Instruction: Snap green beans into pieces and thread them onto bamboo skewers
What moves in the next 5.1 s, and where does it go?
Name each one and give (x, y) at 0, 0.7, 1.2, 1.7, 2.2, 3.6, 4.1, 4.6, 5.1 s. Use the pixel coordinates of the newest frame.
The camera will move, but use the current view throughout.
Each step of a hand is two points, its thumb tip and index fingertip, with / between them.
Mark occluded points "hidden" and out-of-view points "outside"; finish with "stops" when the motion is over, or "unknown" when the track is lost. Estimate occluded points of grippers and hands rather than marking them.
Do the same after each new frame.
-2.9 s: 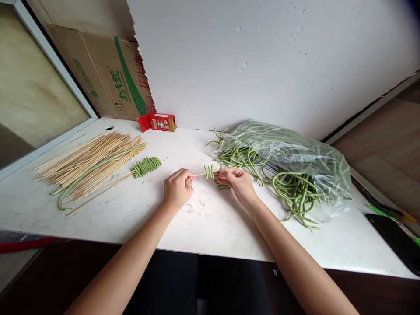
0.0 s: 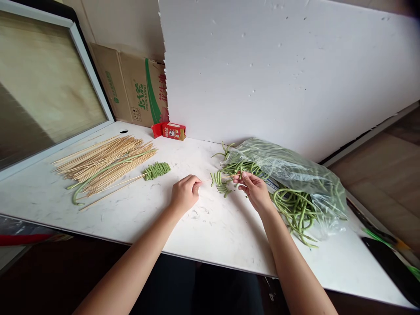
green bean piece: (241, 176) (239, 177) (238, 177) (239, 178) (236, 178) (235, 180) (235, 180) (234, 180) (224, 185)
right hand: (243, 173)/(238, 175) (242, 174)/(235, 177) (241, 175)/(235, 178) (242, 174)/(235, 176) (240, 175)/(233, 179) (238, 176)/(232, 179) (238, 177)/(232, 180) (237, 177)/(232, 180) (225, 183)/(223, 185)

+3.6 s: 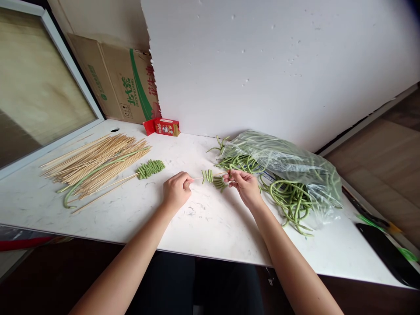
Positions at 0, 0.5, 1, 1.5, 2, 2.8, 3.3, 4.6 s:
green bean piece: (230, 174) (230, 175) (229, 175) (219, 180) (213, 174) (211, 170) (210, 168) hidden
green bean piece: hidden hidden hidden hidden hidden (211, 192) (221, 181) (236, 169)
right hand: (232, 170)/(227, 174) (232, 171)/(227, 174) (232, 172)/(227, 174) (220, 178)/(218, 180) (226, 172)/(220, 173) (212, 196)/(211, 193) (222, 179)/(221, 182) (238, 165)/(233, 167)

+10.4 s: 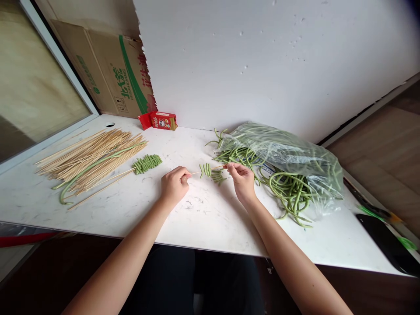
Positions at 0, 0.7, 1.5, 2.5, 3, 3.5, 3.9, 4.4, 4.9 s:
bamboo skewer with bean pieces: (202, 171) (202, 172) (205, 172) (203, 168) (201, 165) (201, 165) (187, 175) (182, 186) (184, 189)
green bean piece: (227, 166) (227, 166) (219, 170) (212, 164) hidden hidden hidden hidden hidden
green bean piece: hidden hidden hidden hidden hidden hidden (220, 180) (214, 172) (211, 173)
left hand: (183, 176)/(189, 178) (183, 176)/(189, 178) (187, 174)/(192, 179) (187, 174)/(190, 176) (185, 172)/(188, 175) (185, 172)/(188, 174) (170, 184)/(172, 187) (164, 199)/(166, 202) (166, 201)/(168, 203)
right hand: (228, 164)/(225, 166) (229, 163)/(225, 166) (220, 167)/(218, 171) (234, 168)/(225, 167) (231, 184)/(222, 183) (226, 182)/(223, 175) (223, 181)/(218, 184) (216, 173)/(214, 174) (212, 176)/(209, 176)

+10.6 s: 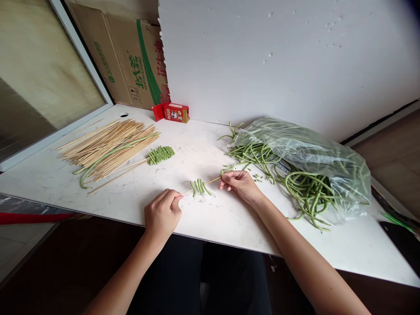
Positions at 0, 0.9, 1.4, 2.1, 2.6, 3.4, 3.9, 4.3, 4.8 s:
green bean piece: (222, 174) (221, 175) (221, 176) (217, 179) (218, 180) (213, 184) (207, 177) stops
right hand: (223, 176)/(221, 181) (222, 176)/(221, 183) (221, 177)/(221, 184) (221, 178)/(218, 181) (219, 180)/(219, 183) (212, 185)/(214, 186) (242, 163)/(237, 169) (233, 176)/(233, 175) (234, 175)/(231, 177)

